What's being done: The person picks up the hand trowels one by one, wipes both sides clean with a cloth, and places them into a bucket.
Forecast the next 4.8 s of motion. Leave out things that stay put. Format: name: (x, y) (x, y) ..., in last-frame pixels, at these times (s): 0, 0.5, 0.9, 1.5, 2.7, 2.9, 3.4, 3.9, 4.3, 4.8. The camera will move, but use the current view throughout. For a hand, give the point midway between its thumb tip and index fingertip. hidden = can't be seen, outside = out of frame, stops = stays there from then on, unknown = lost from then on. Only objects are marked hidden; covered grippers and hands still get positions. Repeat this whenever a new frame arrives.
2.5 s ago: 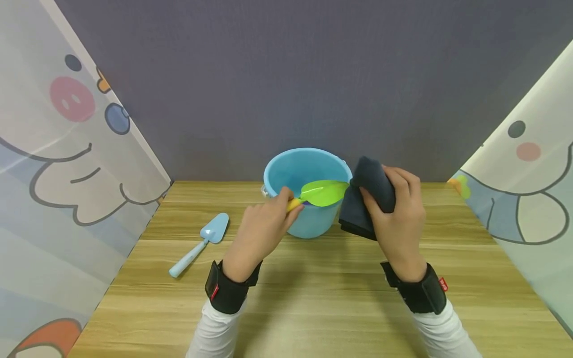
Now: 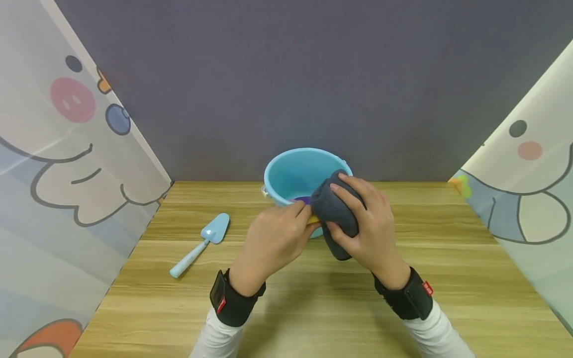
green trowel with yellow handle: (314, 220) (314, 220) (320, 218) (329, 215) (328, 212) (326, 209) (323, 206) (319, 203) stops
dark gray cloth: (337, 211) (335, 211) (341, 212) (352, 209) (378, 202) (381, 199) (385, 196) (394, 195) (394, 198) (373, 215)
left hand: (314, 225) (313, 223) (317, 224) (320, 223) (317, 217) (315, 215) (311, 212) stops
right hand: (331, 204) (326, 206) (335, 199) (348, 194) (379, 184) (383, 182) (389, 179) (401, 177) (401, 182) (386, 195)

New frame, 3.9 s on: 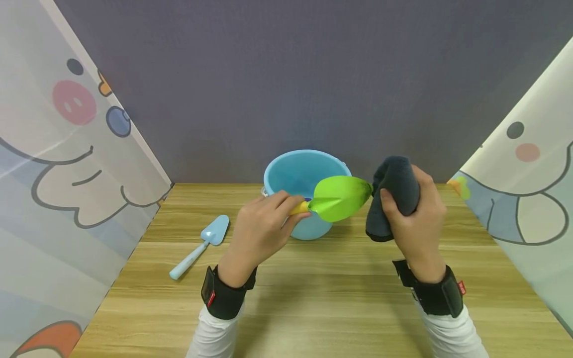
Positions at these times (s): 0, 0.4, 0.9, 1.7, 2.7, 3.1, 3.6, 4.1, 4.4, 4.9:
green trowel with yellow handle: (318, 204) (316, 202) (318, 204) (327, 213) (316, 202) (316, 201) (316, 201) (316, 200) (313, 198) (311, 197)
dark gray cloth: (392, 196) (393, 199) (371, 215) (352, 214) (341, 196) (341, 194) (342, 195) (343, 193) (348, 191) (355, 187)
left hand: (306, 210) (303, 210) (306, 210) (320, 219) (307, 206) (307, 205) (308, 205) (306, 203) (301, 203) (299, 203)
right hand: (399, 178) (399, 183) (384, 196) (355, 209) (325, 206) (327, 205) (331, 205) (331, 204) (338, 201) (348, 195)

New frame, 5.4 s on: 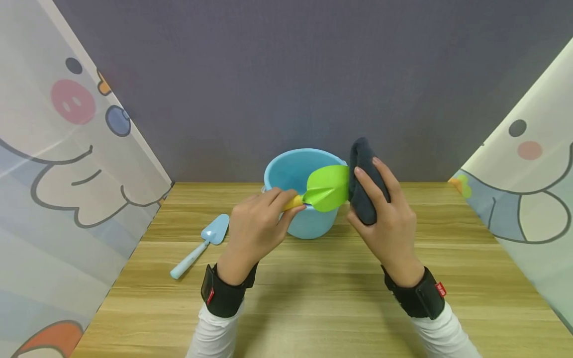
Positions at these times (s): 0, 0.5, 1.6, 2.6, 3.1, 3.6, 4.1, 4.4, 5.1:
green trowel with yellow handle: (312, 196) (311, 195) (302, 182) (317, 201) stops
dark gray cloth: (366, 182) (369, 179) (379, 174) (374, 176) (372, 178) (369, 178) (368, 177) (373, 175) (375, 175)
left hand: (299, 203) (300, 204) (292, 186) (309, 202) (310, 200) (306, 191) (254, 186) (206, 220) (193, 259)
right hand: (359, 189) (363, 186) (374, 177) (369, 179) (366, 181) (364, 181) (363, 180) (369, 178) (370, 178)

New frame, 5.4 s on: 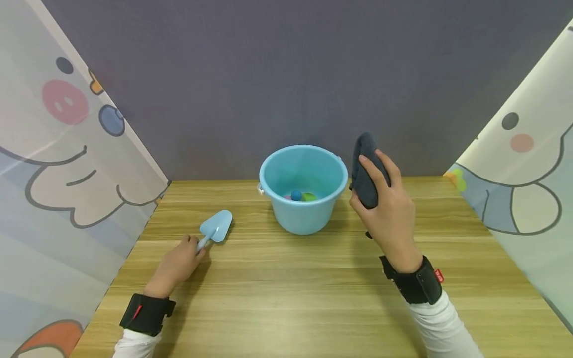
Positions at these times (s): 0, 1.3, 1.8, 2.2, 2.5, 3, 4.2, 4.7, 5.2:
light blue trowel: (203, 242) (300, 186) (311, 185) (301, 187) (297, 186) stops
dark gray cloth: (367, 171) (353, 182) (328, 194) (320, 196) stops
left hand: (195, 255) (267, 200) (298, 197) (300, 197) (298, 196) stops
right hand: (363, 174) (355, 187) (330, 201) (320, 204) (318, 204) (319, 203) stops

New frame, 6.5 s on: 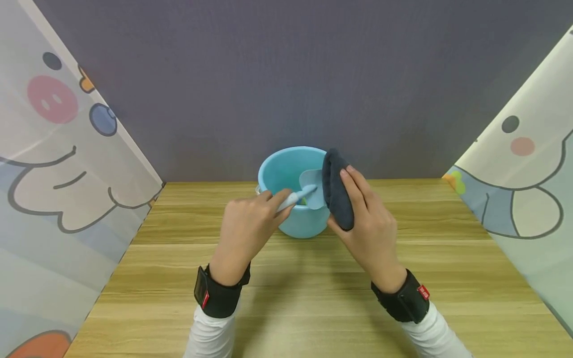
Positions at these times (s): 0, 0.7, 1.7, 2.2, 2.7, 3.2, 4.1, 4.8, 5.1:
dark gray cloth: (338, 190) (356, 181) (364, 178) (365, 178) (372, 176) (371, 180) (324, 203) (332, 202) (335, 199)
left hand: (289, 202) (290, 202) (290, 201) (284, 198) (285, 196) (288, 200) (300, 206) stops
right hand: (339, 195) (361, 183) (368, 179) (369, 180) (375, 179) (373, 185) (312, 218) (322, 211) (324, 209)

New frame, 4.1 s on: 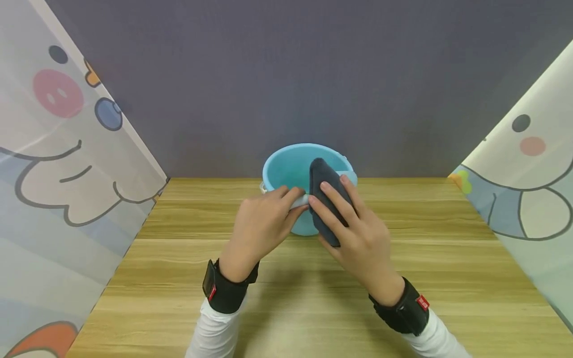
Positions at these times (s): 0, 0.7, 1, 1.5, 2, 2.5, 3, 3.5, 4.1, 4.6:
light blue trowel: (306, 199) (312, 199) (312, 199) (311, 197) (308, 195) (307, 194) (307, 193) (306, 191) stops
dark gray cloth: (329, 201) (337, 200) (341, 197) (349, 192) (358, 185) (361, 182) (366, 180) stops
left hand: (304, 204) (308, 204) (306, 203) (304, 202) (301, 201) (300, 200) (298, 199) (293, 196) stops
right hand: (317, 216) (327, 209) (330, 207) (341, 199) (351, 192) (354, 189) (360, 184) stops

